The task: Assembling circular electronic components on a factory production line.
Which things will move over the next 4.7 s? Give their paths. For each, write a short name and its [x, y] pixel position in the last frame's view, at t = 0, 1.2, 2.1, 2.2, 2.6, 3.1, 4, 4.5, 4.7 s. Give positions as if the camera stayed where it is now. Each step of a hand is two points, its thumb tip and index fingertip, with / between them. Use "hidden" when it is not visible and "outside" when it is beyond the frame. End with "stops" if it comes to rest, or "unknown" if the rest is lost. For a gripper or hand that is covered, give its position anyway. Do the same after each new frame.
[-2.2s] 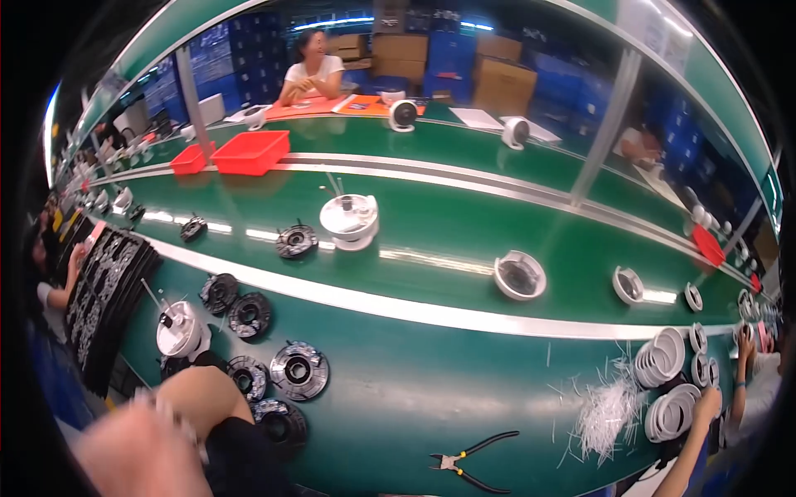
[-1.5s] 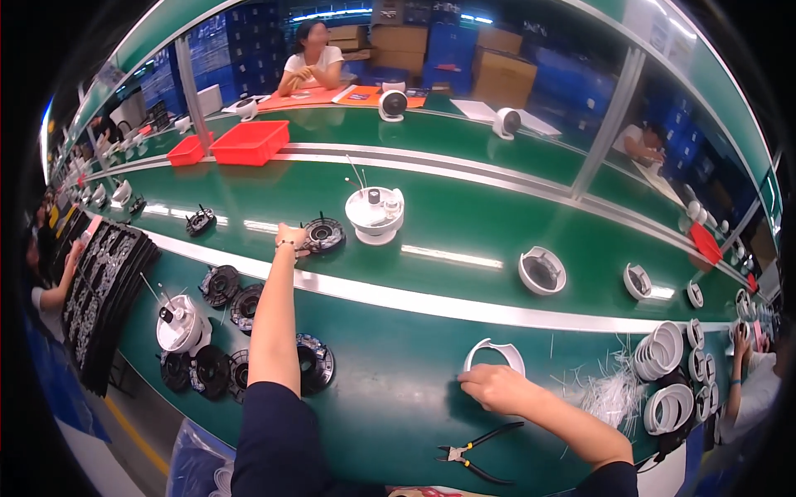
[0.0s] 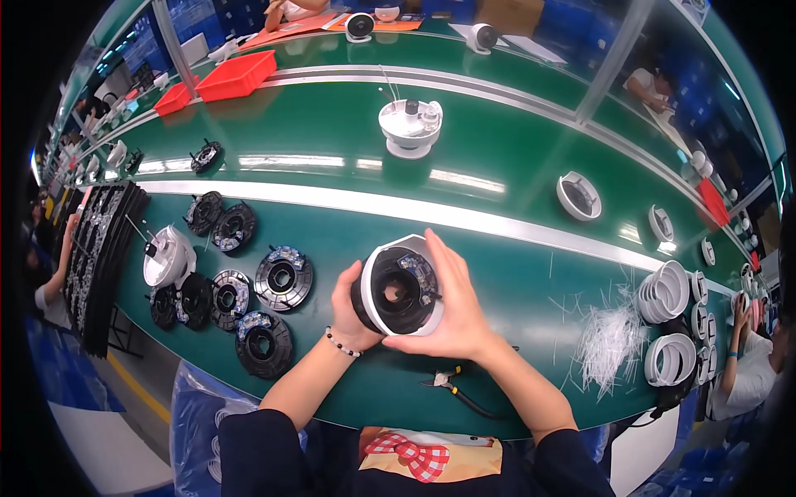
yellow and black cutting pliers: [455, 381] [455, 381] [455, 381] [455, 381] [543, 352] [600, 356] [546, 310] [540, 385] [517, 402]
black disc with circuit board: [397, 291] [400, 287] [390, 168] [392, 157] [543, 186] stops
white plastic ring: [404, 286] [396, 287] [394, 163] [395, 157] [543, 186] stops
white camera housing with wires: [410, 127] [410, 127] [410, 127] [410, 127] [502, 139] [520, 201] [488, 316] [544, 319] [544, 319]
left hand: [354, 259]/[402, 253] [340, 260]/[407, 255] [353, 157]/[370, 155] [350, 148]/[356, 149] [488, 143]/[465, 120] [474, 206]/[486, 174] [476, 283]/[476, 277] [581, 274]/[616, 217] [444, 258]/[451, 236]
right hand: [396, 334]/[438, 232] [388, 335]/[431, 240] [449, 410]/[463, 335] [468, 423]/[479, 356] [529, 385]/[536, 355] [573, 397]/[589, 340] [564, 337]/[554, 295] [548, 418]/[545, 373] [523, 430]/[523, 387]

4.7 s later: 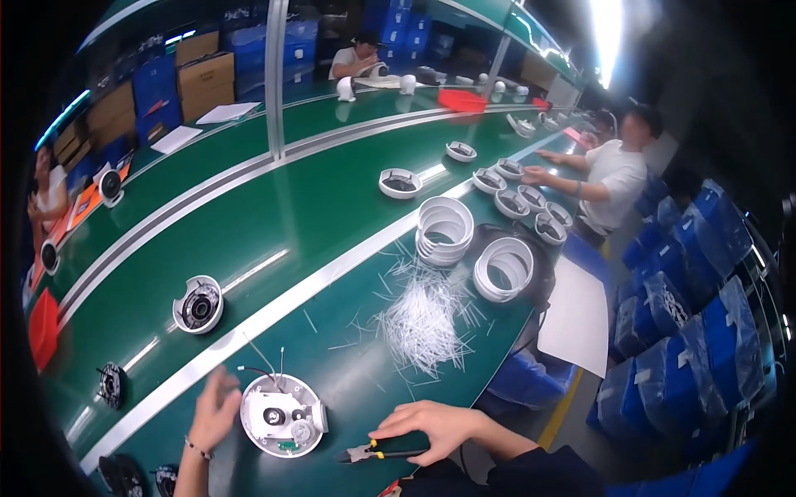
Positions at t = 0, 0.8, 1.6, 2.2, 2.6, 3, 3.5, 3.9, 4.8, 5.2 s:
yellow and black cutting pliers: [376, 451] [354, 442] [326, 452] [300, 467] stops
white camera housing with wires: [282, 416] [289, 409] [144, 310] [151, 306] stops
black disc with circuit board: [112, 385] [112, 385] [112, 385] [112, 385] [125, 368] [131, 386] [150, 448] [149, 477] [160, 478] [160, 481]
white plastic ring: hidden hidden hidden [500, 273] [451, 264] [219, 412] [214, 419] [148, 474] [154, 481] [155, 484]
left hand: [234, 392]/[226, 369] [302, 389]/[300, 370] [157, 314]/[159, 300] [113, 336]/[100, 325] [137, 348]/[120, 340] [156, 364]/[157, 354] [184, 441]/[177, 427] [157, 462]/[178, 424] [162, 454]/[181, 422] [166, 462]/[186, 432]
right hand: [413, 457]/[370, 435] [390, 445]/[355, 430] [353, 469]/[324, 445] [529, 267]/[542, 261] [472, 245]/[466, 232] [253, 417]/[245, 416] [262, 427]/[227, 354] [214, 481]/[168, 395] [226, 488]/[170, 410] [229, 488]/[168, 419]

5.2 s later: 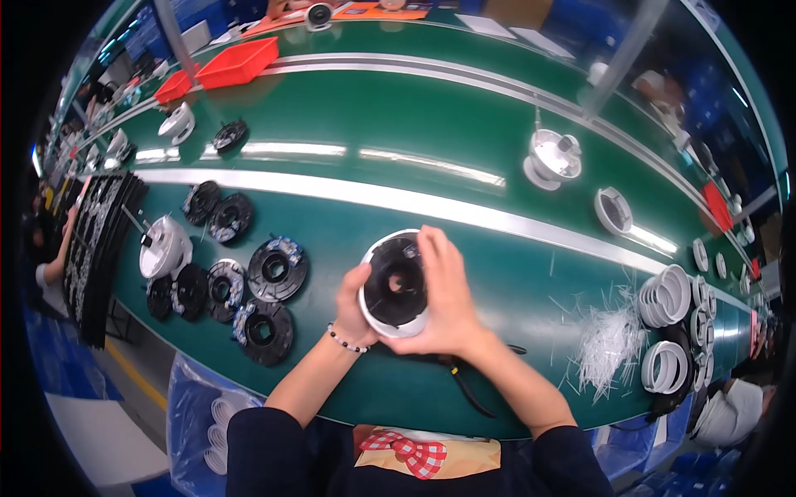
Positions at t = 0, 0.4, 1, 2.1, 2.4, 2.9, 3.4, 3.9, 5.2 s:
black disc with circuit board: [398, 282] [488, 185] [535, 175] stops
white plastic ring: [398, 283] [501, 186] [535, 175] stops
black disc with circuit board: [277, 270] [277, 270] [277, 270] [360, 269] [369, 272] [376, 286] [374, 269] [358, 265] [466, 233]
white plastic ring: hidden [684, 362] [657, 369] [437, 264] [450, 267] [467, 265] [364, 253] [338, 247] [484, 232]
left hand: [358, 259]/[408, 252] [375, 144]/[404, 151] [349, 123]/[346, 120] [354, 252]/[362, 223] [350, 276]/[333, 242] [364, 272]/[360, 261] [353, 253]/[370, 245] [330, 242]/[375, 238] [402, 195]/[437, 197]
right hand: [394, 330]/[426, 231] [520, 317]/[561, 271] [681, 371]/[683, 368] [431, 296]/[423, 286] [449, 285]/[467, 221] [462, 302]/[501, 236] [376, 309]/[417, 225] [367, 312]/[399, 220] [413, 264]/[471, 190]

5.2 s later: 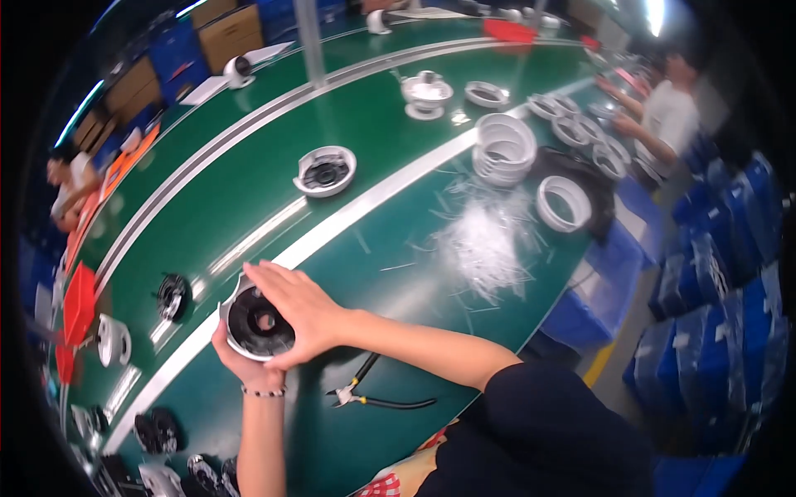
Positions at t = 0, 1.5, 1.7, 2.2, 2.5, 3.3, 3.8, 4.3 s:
black disc with circuit board: [261, 321] [156, 317] stops
white plastic ring: [259, 318] [156, 317] stops
black disc with circuit board: [172, 296] [212, 345] [214, 350] [231, 362] [243, 395] [237, 403] [236, 405] [225, 414]
white plastic ring: [563, 204] [278, 357] [272, 363] [223, 367] [216, 419] [211, 423] stops
left hand: [222, 316]/[249, 287] [195, 369]/[188, 357] [206, 386]/[191, 375] [231, 393]/[207, 381] [190, 421]/[208, 377] [199, 422]/[207, 389] [197, 424]/[204, 388] [185, 437]/[206, 390]
right hand: [277, 360]/[255, 264] [327, 344]/[306, 336] [309, 374]/[272, 311] [268, 400]/[228, 300] [273, 428]/[189, 360] [256, 449]/[200, 367] [259, 447]/[191, 370] [254, 451]/[193, 375]

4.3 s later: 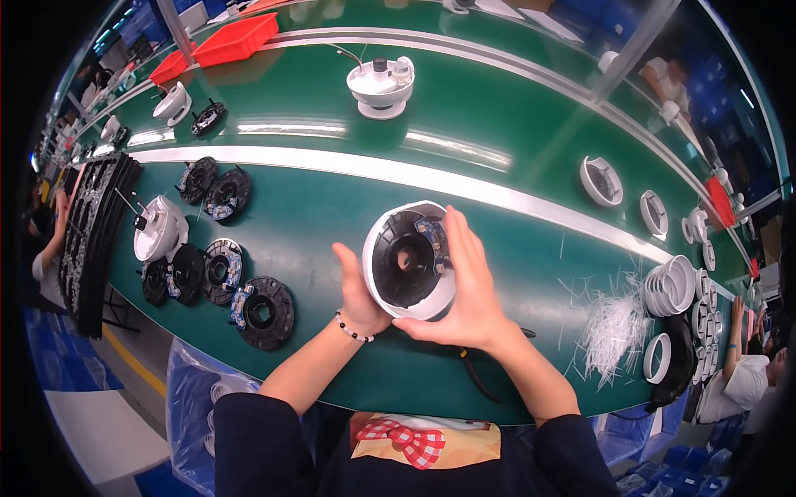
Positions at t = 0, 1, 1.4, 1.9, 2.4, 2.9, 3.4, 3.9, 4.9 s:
yellow and black cutting pliers: [466, 357] [466, 357] [466, 357] [466, 357] [466, 357] [466, 357] [405, 325] [525, 307] [420, 236]
black disc with circuit board: [601, 181] [601, 181] [619, 186] [625, 163] [514, 88] [523, 133] [490, 103] stops
white plastic ring: [601, 181] [601, 181] [619, 186] [626, 163] [526, 80] [524, 127] [478, 89] stops
black disc with circuit board: [408, 260] [396, 211] [317, 133] [336, 97] stops
white plastic ring: [409, 263] [396, 207] [318, 131] [336, 96] stops
white camera housing with wires: [381, 86] [381, 86] [381, 86] [381, 86] [381, 86] [381, 86] [441, 73] [393, 178] [344, 244]
left hand: [336, 237]/[414, 224] [326, 186]/[361, 170] [292, 121]/[311, 113] [373, 111]/[357, 74] [427, 105]/[458, 118] [495, 126]/[500, 154] [448, 97]/[446, 115] [381, 196]/[399, 181] [343, 213]/[339, 209]
right hand: [407, 316]/[455, 210] [396, 258]/[472, 188] [634, 195]/[635, 215] [624, 182]/[619, 186] [510, 173]/[502, 160] [538, 227]/[561, 194] [428, 365]/[441, 318] [495, 342]/[514, 282] [476, 268]/[457, 215]

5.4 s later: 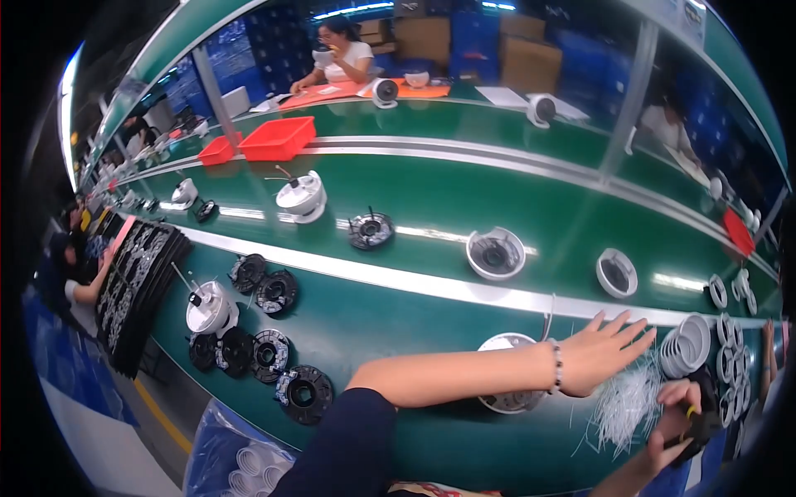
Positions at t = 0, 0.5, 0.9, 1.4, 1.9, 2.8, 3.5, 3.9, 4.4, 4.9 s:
yellow and black cutting pliers: [694, 420] [565, 438] [499, 452] [473, 436] [454, 434] stops
white camera housing with wires: [511, 372] [486, 337] [443, 176] [499, 204] stops
black disc with circuit board: [369, 230] [369, 230] [369, 230] [369, 230] [419, 237] [378, 345] [366, 328] [361, 348] [351, 351] [355, 354]
white plastic ring: [690, 408] [690, 408] [690, 408] [690, 408] [673, 412] [472, 361] [469, 343] [401, 363] [393, 366] [394, 368]
left hand: [595, 356]/[642, 319] [462, 317]/[469, 313] [438, 195]/[432, 184] [439, 202]/[434, 202] [390, 223]/[391, 212] [359, 341]/[366, 331] [348, 333]/[358, 316] [332, 330]/[379, 324] [337, 329]/[378, 321] [330, 327]/[383, 326]
right hand: [652, 444]/[678, 390] [557, 452]/[561, 414] [509, 467]/[511, 436] [483, 455]/[488, 423] [664, 411]/[673, 409] [490, 391]/[503, 369] [425, 383]/[460, 297] [375, 398]/[392, 295] [361, 401]/[387, 309] [364, 401]/[380, 312]

